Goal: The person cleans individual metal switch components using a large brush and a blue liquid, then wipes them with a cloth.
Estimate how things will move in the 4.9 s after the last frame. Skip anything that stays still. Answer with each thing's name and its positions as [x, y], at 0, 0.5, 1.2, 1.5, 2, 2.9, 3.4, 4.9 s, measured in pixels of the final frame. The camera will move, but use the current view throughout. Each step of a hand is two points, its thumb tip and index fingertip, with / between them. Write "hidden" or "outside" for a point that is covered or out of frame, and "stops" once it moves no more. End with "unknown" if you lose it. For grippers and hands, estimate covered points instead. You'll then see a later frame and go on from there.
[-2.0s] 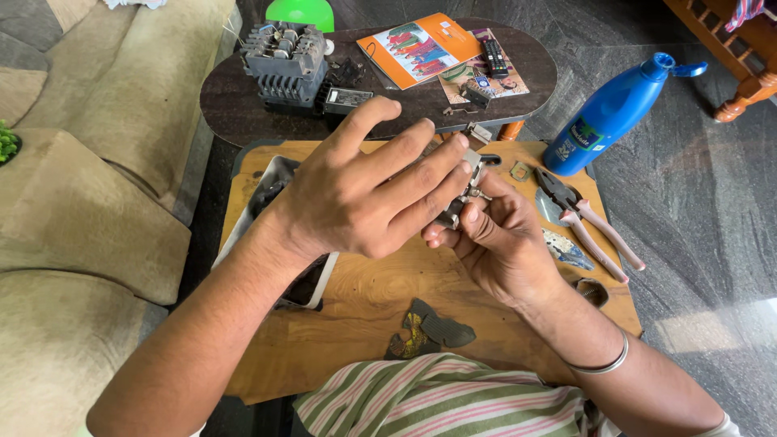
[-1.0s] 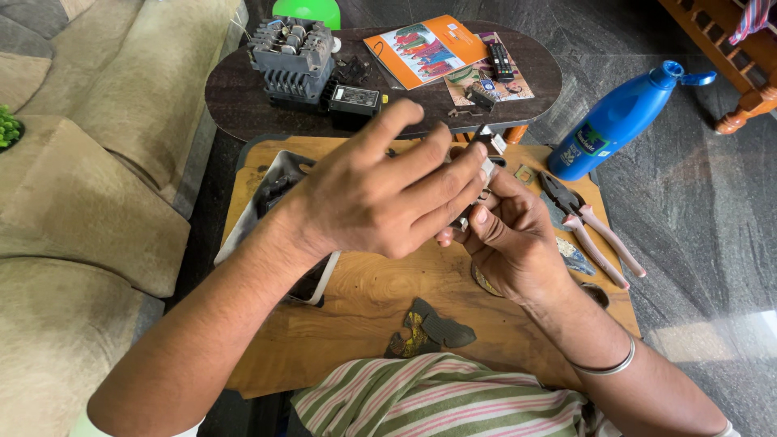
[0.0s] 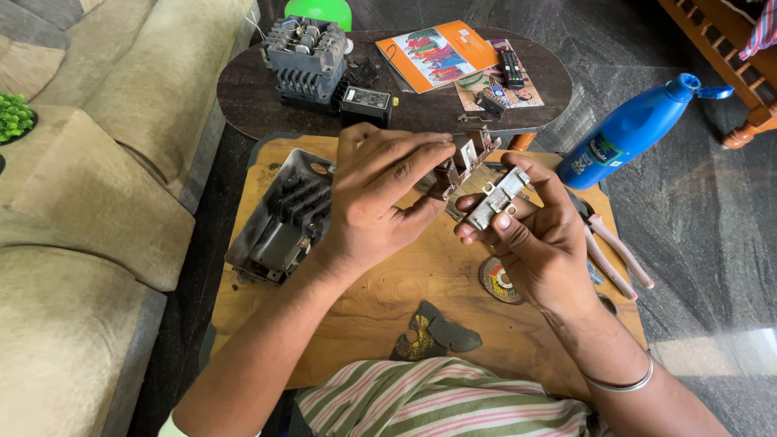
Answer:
brown plastic switch contact carrier: [464, 163] [463, 172] [473, 187] [475, 185] [468, 183] [471, 186] [479, 195] [481, 197]
grey metal switch core bar: [499, 198] [499, 196] [498, 191] [497, 190] [494, 179] [517, 183] [523, 201] [507, 194]
left hand: [439, 189]/[444, 146] [446, 201]/[444, 165] [465, 207]/[462, 181] [464, 206]/[465, 181] [456, 201]/[455, 179] [457, 210]/[458, 181] [474, 214]/[472, 187] [473, 215]/[474, 188]
right hand: [502, 215]/[505, 161] [509, 213]/[524, 158] [506, 211]/[527, 159] [505, 211]/[522, 157] [506, 198]/[523, 149] [523, 204]/[547, 151] [526, 217]/[521, 178] [520, 217]/[524, 187]

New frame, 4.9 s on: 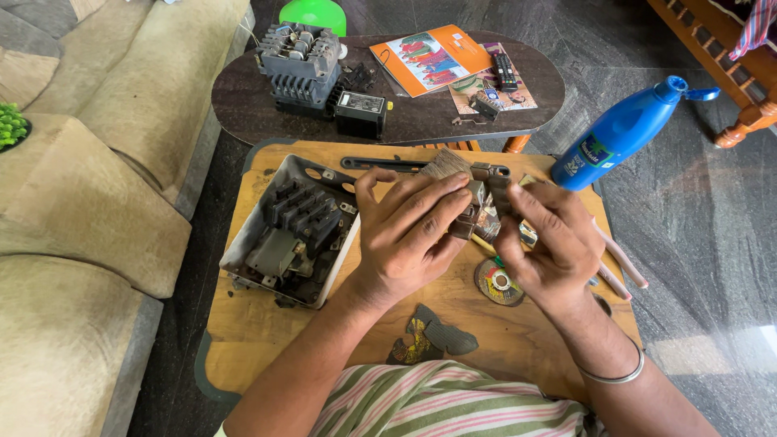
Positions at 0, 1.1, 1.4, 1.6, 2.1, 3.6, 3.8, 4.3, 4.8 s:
grey metal switch core bar: [500, 197] [525, 195] [522, 195] [519, 196] [504, 198] [522, 196] [537, 205] [535, 211] [555, 202]
right hand: [514, 219]/[517, 190] [538, 210]/[532, 166] [535, 207]/[520, 168] [536, 210]/[523, 170] [503, 222]/[513, 187] [521, 226]/[529, 185] [551, 220]/[544, 178] [545, 228]/[523, 178] [548, 208]/[561, 200]

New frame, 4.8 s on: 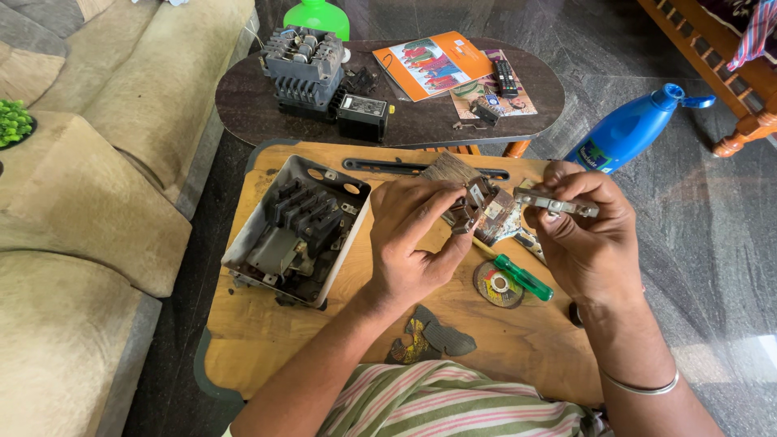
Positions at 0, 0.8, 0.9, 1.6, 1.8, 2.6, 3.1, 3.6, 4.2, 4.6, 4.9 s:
grey metal switch core bar: [555, 203] [521, 211] [506, 209] [489, 217] [496, 213] [537, 214] [525, 207] [511, 205] [514, 211] [534, 202] [526, 210]
left hand: [467, 222]/[460, 187] [472, 219]/[461, 186] [471, 224]/[461, 188] [466, 224]/[462, 187] [471, 233]/[471, 195] [455, 219]/[451, 185] [459, 221]/[452, 183] [463, 224]/[456, 187] [458, 225]/[451, 188] [449, 218]/[445, 186] [455, 220]/[451, 192]
right hand: [547, 208]/[560, 201] [547, 226]/[532, 199] [533, 225]/[526, 205] [497, 239]/[508, 219] [497, 237]/[510, 221] [552, 215]/[533, 196] [532, 219]/[528, 196] [525, 206]/[503, 193] [538, 202]/[500, 195] [555, 206]/[533, 185] [521, 229]/[526, 201]

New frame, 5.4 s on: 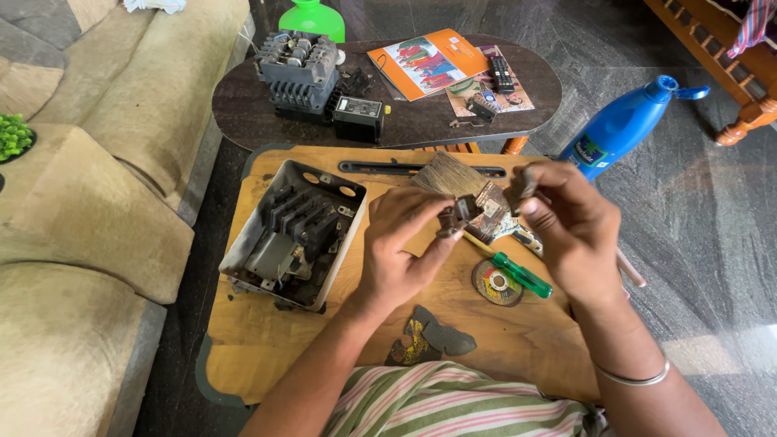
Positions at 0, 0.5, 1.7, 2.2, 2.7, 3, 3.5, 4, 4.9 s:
brown plastic switch contact carrier: [458, 215] [409, 205] [390, 173] [404, 175] [395, 179] [397, 177] [400, 173] [387, 176] [408, 185]
grey metal switch core bar: [524, 188] [436, 245] [450, 253] stops
large worn paint brush: [492, 210] [492, 210] [538, 185] [552, 174] [540, 188] [527, 227] [533, 194] [520, 190] [541, 211]
left hand: [454, 230]/[450, 203] [417, 221]/[410, 195] [393, 187]/[388, 150] [400, 193]/[396, 156] [388, 183]/[391, 153] [382, 183]/[399, 151] [398, 187]/[391, 149] [395, 188]/[390, 154] [401, 195]/[389, 184]
right hand: [517, 205]/[518, 182] [451, 255]/[437, 234] [581, 221]/[567, 183] [596, 210]/[584, 178] [590, 222]/[565, 185] [586, 241]/[560, 211] [578, 228]/[557, 191] [568, 218]/[541, 191] [586, 231]/[570, 202]

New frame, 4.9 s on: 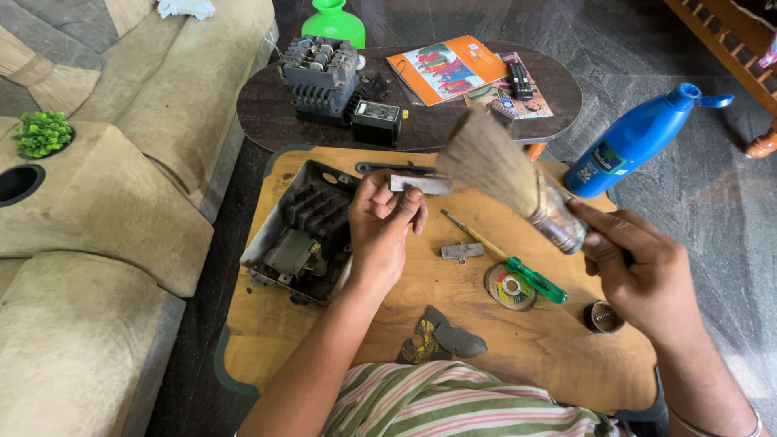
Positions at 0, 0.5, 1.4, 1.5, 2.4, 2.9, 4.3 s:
brown plastic switch contact carrier: [420, 185] [407, 187] [406, 182] [408, 184] [421, 196] [429, 202] [483, 206]
large worn paint brush: [549, 211] [522, 233] [546, 211] [504, 224] [525, 239] [556, 232] [549, 209]
left hand: [413, 194]/[403, 183] [391, 184]/[401, 166] [414, 201]/[408, 191] [423, 209]/[417, 214] [433, 216]/[430, 206] [440, 218]/[437, 216] [477, 220]/[464, 209]
right hand: [595, 233]/[580, 204] [562, 255]/[544, 224] [590, 243]/[579, 213] [560, 261]/[534, 228] [586, 270]/[555, 237] [605, 249]/[583, 228] [579, 230]/[570, 210]

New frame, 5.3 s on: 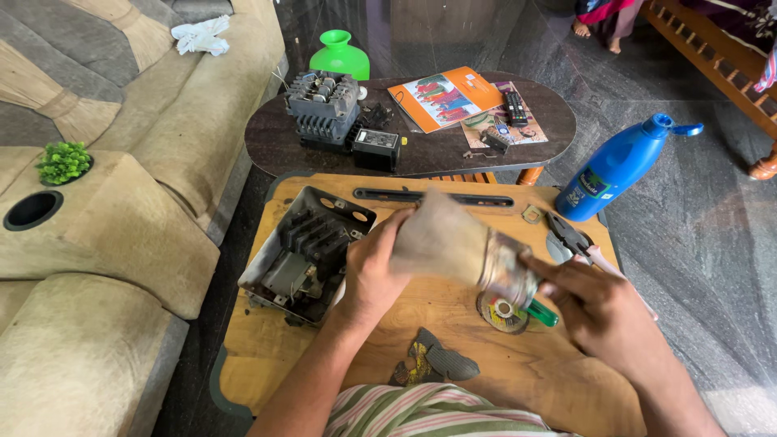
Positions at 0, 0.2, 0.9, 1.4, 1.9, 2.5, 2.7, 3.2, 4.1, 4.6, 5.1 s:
grey metal switch core bar: [425, 229] [418, 218] [410, 208] [404, 201] [402, 198] [403, 199] [428, 200] [410, 215] [413, 231] [406, 200] hidden
large worn paint brush: [507, 269] [547, 235] [505, 250] [507, 232] [530, 234] [511, 247] [501, 268] [537, 234] [521, 247] [499, 290] [526, 274]
left hand: [420, 240]/[408, 212] [400, 231]/[403, 212] [395, 223]/[400, 199] [389, 216]/[388, 195] [387, 215]/[381, 192] [399, 214]/[387, 189] [424, 213]/[411, 194] [429, 235]/[426, 216] [418, 223]/[421, 208] [415, 218]/[408, 198] [424, 233]/[425, 215]
right hand: [545, 297]/[527, 269] [577, 265]/[571, 232] [543, 290]/[527, 257] [539, 264]/[524, 233] [557, 264]/[551, 232] [543, 271]/[535, 243] [525, 287]/[501, 270] [570, 264]/[547, 274] [551, 276]/[544, 247] [552, 318]/[524, 279] [564, 284]/[540, 259]

